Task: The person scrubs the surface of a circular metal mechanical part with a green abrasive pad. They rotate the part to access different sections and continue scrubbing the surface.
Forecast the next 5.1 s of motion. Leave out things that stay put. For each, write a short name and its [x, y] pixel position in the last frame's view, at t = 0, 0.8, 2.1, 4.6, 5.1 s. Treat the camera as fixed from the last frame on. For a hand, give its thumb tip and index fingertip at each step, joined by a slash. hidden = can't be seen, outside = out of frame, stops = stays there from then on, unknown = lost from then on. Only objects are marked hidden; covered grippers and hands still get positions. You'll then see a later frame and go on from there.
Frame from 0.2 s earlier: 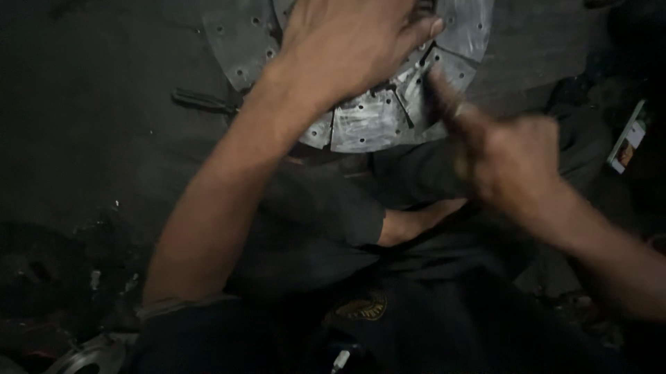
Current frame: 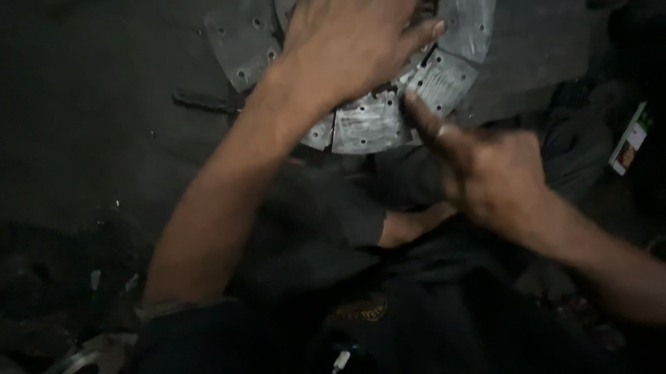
thin dark abrasive scraping tool: [410, 114] [434, 91] [412, 116] [444, 136] [434, 137]
right hand: [450, 150]/[414, 103] [459, 132]/[435, 86] [447, 144]/[419, 96] [478, 168]/[467, 124] [469, 166]/[454, 123]

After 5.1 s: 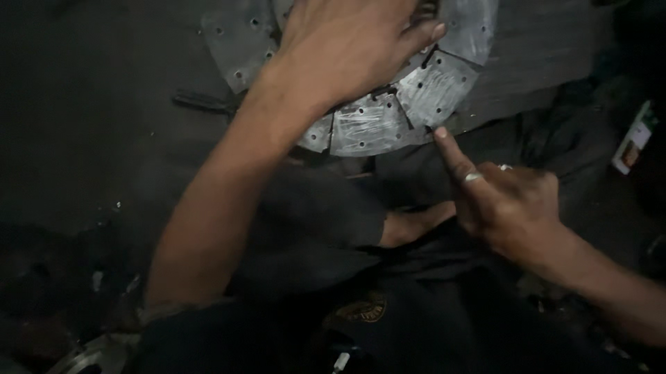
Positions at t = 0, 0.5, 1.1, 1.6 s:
right hand: [469, 165]/[454, 122] [463, 167]/[446, 123] [457, 171]/[445, 121] [456, 161]/[441, 118]

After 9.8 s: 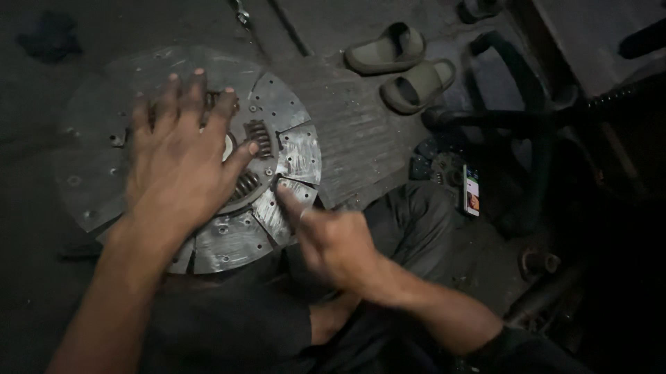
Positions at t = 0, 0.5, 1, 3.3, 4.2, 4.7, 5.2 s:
round metal clutch disc: [193, 158] [199, 159] [208, 159] [211, 165] [198, 155] [211, 139] [215, 140]
thin dark abrasive scraping tool: [279, 195] [280, 209] [279, 220] [321, 230] [301, 240] [314, 252] [313, 259]
left hand: [251, 148]/[224, 92] [258, 146]/[230, 90] [259, 141]/[228, 86] [255, 138]/[229, 112] [251, 146]/[231, 96] [216, 155]/[214, 126] [217, 157]/[212, 143]
right hand: [297, 233]/[279, 193] [302, 231]/[281, 194] [301, 226]/[278, 197] [329, 249]/[308, 216] [328, 277]/[313, 237] [337, 281]/[323, 245] [334, 287]/[320, 254]

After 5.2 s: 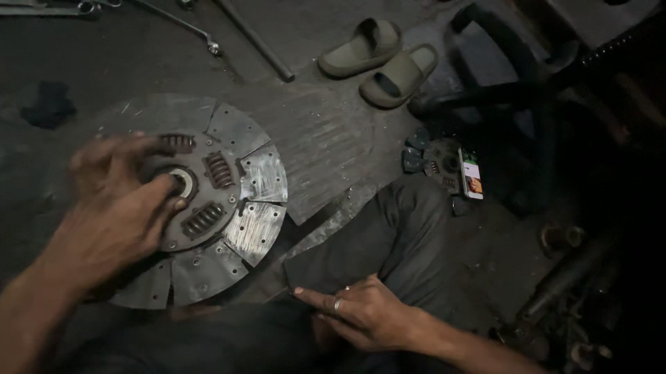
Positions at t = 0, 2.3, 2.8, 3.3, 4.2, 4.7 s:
round metal clutch disc: [172, 195] hidden [188, 219] [180, 207] [165, 184] [168, 192]
thin dark abrasive scraping tool: [296, 295] [302, 236] [283, 269] [274, 275] [394, 213] [389, 234]
right hand: [324, 318]/[301, 290] [318, 257]/[289, 238] [313, 281]/[282, 260] [311, 275]/[269, 250] [408, 229]/[391, 196] [391, 246]/[371, 215]

